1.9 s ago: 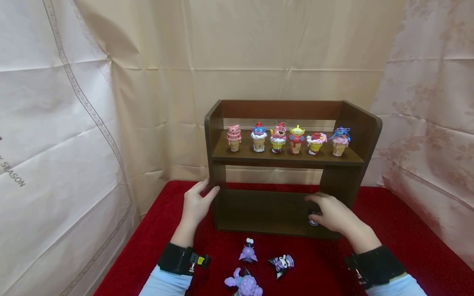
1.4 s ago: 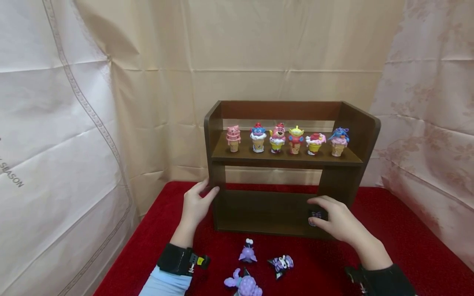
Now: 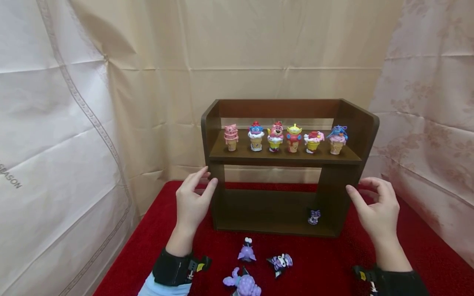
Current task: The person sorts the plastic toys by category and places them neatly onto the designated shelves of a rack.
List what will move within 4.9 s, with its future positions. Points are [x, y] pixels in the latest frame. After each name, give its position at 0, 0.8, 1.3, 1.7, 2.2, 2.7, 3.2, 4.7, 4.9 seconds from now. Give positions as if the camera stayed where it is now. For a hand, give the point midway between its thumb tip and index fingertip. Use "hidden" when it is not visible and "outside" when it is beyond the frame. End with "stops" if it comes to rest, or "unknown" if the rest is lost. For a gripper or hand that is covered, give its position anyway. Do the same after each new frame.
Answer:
purple Kuromi figurine with striped bows: [280, 262] [280, 262] [280, 262] [280, 262] [280, 262] [280, 262] [284, 262] [285, 255] [287, 250]
left hand: [213, 174] [243, 188] [258, 204] [270, 219] [278, 238] [280, 253] [276, 265] [281, 257] [284, 251]
right hand: [356, 185] [353, 174] [351, 177] stops

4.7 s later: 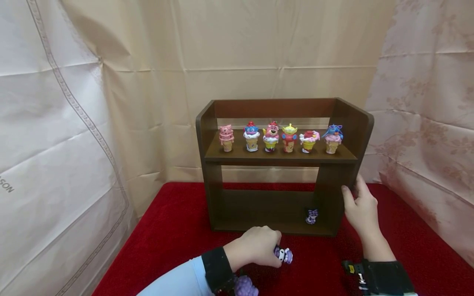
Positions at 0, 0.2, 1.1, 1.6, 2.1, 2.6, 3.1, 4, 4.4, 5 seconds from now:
purple Kuromi figurine with striped bows: [282, 255] [284, 251] [281, 229] [277, 212] [282, 201] [288, 200] [290, 201] [293, 212] stops
left hand: [278, 257] [281, 251] [281, 228] [278, 210] [283, 198] [289, 198] [291, 200] [292, 211] stops

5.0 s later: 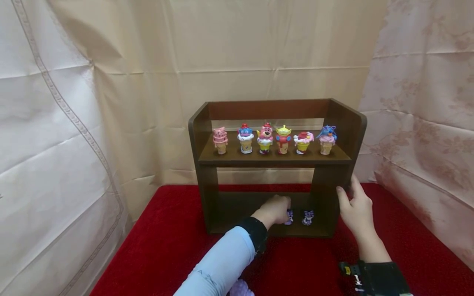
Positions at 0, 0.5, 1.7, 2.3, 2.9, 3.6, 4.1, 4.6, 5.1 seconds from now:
left hand: [288, 215] [291, 215] [290, 207] [279, 196] [272, 202] [250, 219] [242, 233] [240, 241] [241, 247]

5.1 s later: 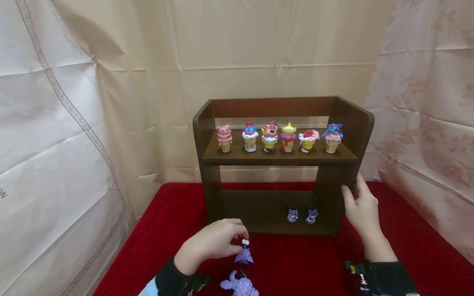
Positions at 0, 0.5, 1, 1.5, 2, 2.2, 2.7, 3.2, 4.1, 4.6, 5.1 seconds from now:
purple pointy-eared Kuromi figurine: [244, 253] [245, 254] [245, 254] [243, 250] [244, 246] [244, 245] [245, 244] [245, 244] [243, 237] [243, 235] [244, 232]
left hand: [245, 246] [246, 254] [247, 256] [246, 256] [247, 251] [248, 250] [249, 249] [249, 248] [248, 241] [247, 238] [249, 236]

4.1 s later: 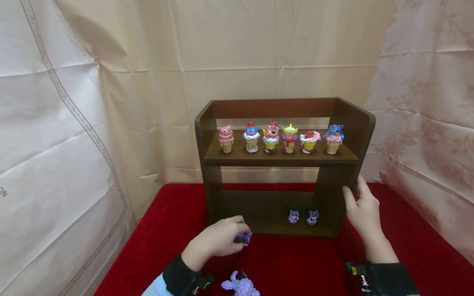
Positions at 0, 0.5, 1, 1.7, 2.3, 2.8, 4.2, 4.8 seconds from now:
purple pointy-eared Kuromi figurine: [244, 238] [244, 235] [245, 233] [257, 222] [269, 213] [272, 209] [278, 215] [277, 215]
left hand: [249, 242] [248, 239] [250, 236] [261, 224] [272, 215] [275, 211] [278, 218] [278, 217]

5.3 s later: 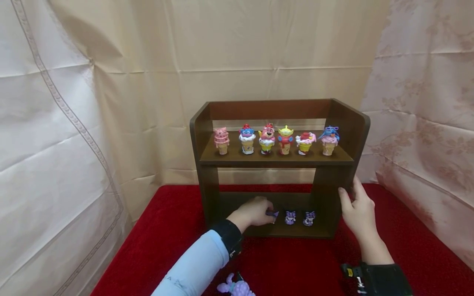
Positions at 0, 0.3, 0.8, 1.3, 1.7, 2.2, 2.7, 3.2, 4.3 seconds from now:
left hand: [274, 217] [273, 213] [269, 216] [263, 225] [260, 231] [253, 249] [247, 266] [244, 281] [241, 289]

